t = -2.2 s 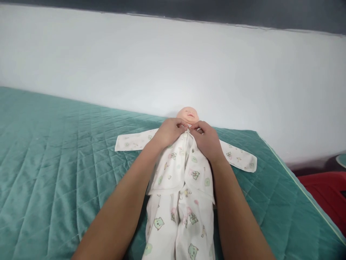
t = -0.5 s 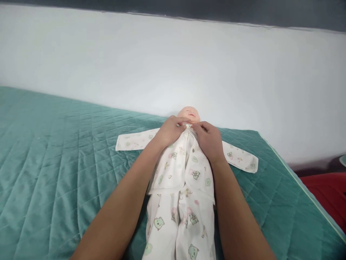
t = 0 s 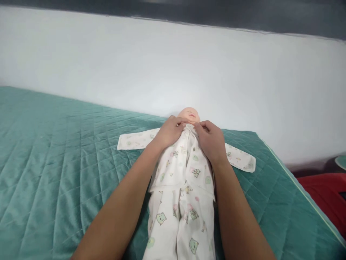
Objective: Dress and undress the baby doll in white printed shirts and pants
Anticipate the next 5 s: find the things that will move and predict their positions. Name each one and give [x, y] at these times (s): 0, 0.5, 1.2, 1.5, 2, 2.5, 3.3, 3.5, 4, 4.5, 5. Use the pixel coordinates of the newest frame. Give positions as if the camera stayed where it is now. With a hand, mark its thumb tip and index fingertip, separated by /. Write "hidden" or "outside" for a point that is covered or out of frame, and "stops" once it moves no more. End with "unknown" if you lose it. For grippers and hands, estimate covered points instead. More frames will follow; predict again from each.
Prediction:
left hand: [184, 125]/[192, 124] [187, 139]/[190, 139] [191, 137]/[194, 138] [190, 138]/[193, 138] [191, 138]/[191, 139] [192, 137]/[192, 139] [189, 137]/[189, 134] [187, 138]/[189, 136] [187, 141]/[187, 144] [187, 157]/[183, 161] [194, 158]/[188, 158]
right hand: [197, 124]/[196, 130] [190, 144]/[196, 146] [196, 142]/[195, 140] [198, 143]/[196, 139] [194, 145]/[193, 139] [187, 148]/[191, 139] [186, 150]/[189, 136] [187, 151]/[189, 137] [190, 160]/[193, 155] [193, 155]/[200, 165] [194, 152]/[194, 161]

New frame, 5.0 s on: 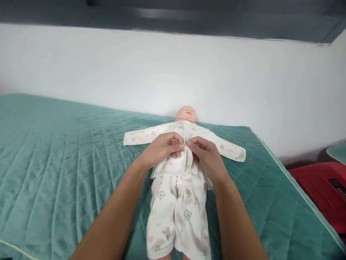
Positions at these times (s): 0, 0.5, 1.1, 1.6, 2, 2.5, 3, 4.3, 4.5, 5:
left hand: [187, 145]/[183, 147] [188, 145]/[184, 147] [187, 149]/[185, 149] [180, 150]/[184, 146] [180, 151]/[183, 144] [181, 147]/[185, 145] [179, 138]/[188, 131] [164, 132]/[167, 125] [150, 140]/[148, 129] [127, 143]/[131, 134]
right hand: [188, 141]/[188, 149] [188, 140]/[188, 150] [191, 137]/[189, 146] [190, 137]/[189, 146] [193, 136]/[192, 144] [203, 133]/[199, 137] [189, 140]/[188, 133] [211, 137]/[209, 131] [208, 143]/[211, 134] [227, 155]/[235, 147]

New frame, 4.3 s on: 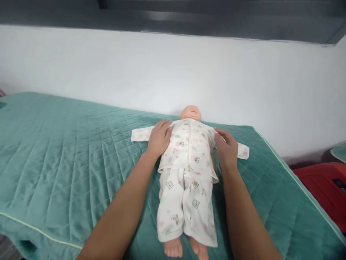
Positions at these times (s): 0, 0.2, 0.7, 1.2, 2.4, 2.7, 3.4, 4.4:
white printed baby shirt: [189, 144] [189, 143] [189, 142] [189, 142] [192, 153] stops
white printed baby pants: [185, 202] [185, 202] [185, 202] [185, 202] [182, 200] [182, 197] [187, 211] [189, 205]
left hand: [171, 128]/[174, 123] [156, 137]/[155, 127] [134, 139]/[138, 131] [130, 138]/[133, 131] [161, 240]/[164, 225] [160, 235]/[163, 232] outside/[182, 244] [180, 256]/[188, 243]
right hand: [217, 134]/[215, 129] [214, 140]/[216, 132] [232, 152]/[239, 145] [234, 153]/[241, 147] [190, 249]/[180, 232] [184, 233]/[177, 233] outside/[209, 236] outside/[212, 258]

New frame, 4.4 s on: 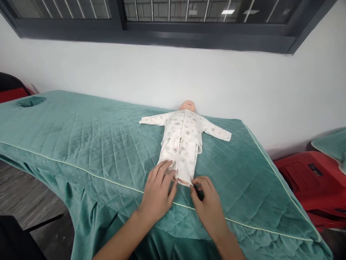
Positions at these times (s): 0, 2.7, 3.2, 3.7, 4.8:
white garment with teal print: hidden hidden [167, 180] [248, 158] [253, 179]

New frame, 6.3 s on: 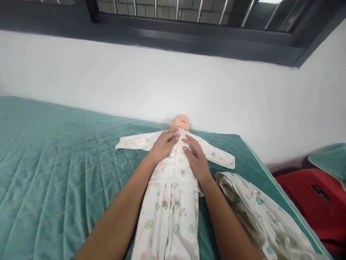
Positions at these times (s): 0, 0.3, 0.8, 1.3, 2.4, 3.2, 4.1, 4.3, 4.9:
left hand: [178, 137]/[181, 138] [179, 137]/[181, 138] [180, 141]/[181, 141] [177, 146]/[179, 150] [176, 153]/[179, 153] [177, 154]/[179, 153] [176, 156]/[177, 155] [176, 156]/[178, 156] [179, 157]/[186, 156]
right hand: [185, 147]/[182, 141] [184, 148]/[181, 141] [185, 147]/[184, 141] [184, 158]/[184, 154] [185, 163]/[178, 156] [184, 162]/[178, 154] [184, 163]/[181, 153] [184, 163]/[181, 153] [183, 162]/[184, 151]

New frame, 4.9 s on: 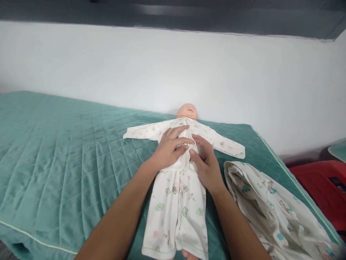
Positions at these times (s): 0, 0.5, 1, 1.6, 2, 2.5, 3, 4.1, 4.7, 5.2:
white printed baby shirt: [187, 147] [187, 146] [185, 145] [184, 146] [183, 144] [183, 145] [183, 144] [180, 143] [176, 146] [172, 144]
white printed baby pants: [178, 208] [178, 208] [178, 208] [178, 208] [178, 208] [178, 208] [178, 208] [172, 198] [181, 197] [184, 201]
baby doll: [183, 160] [183, 160] [183, 160] [183, 160] [183, 160] [183, 160] [183, 160] [182, 158] [187, 159] [193, 160]
left hand: [188, 146]/[194, 145] [184, 142]/[182, 142] [169, 130]/[162, 129] [139, 138]/[145, 131] [161, 133]/[168, 126] [158, 132]/[164, 124] [157, 127]/[160, 123] [153, 133]/[154, 124] [154, 135]/[152, 126] [151, 136]/[149, 129]
right hand: [192, 150]/[193, 139] [200, 146]/[203, 148] [205, 142]/[210, 141] [224, 150]/[226, 145] [209, 144]/[207, 134] [206, 134]/[202, 125] [218, 134]/[212, 131] [179, 126]/[176, 119] [156, 133]/[156, 128] [167, 127]/[166, 124]

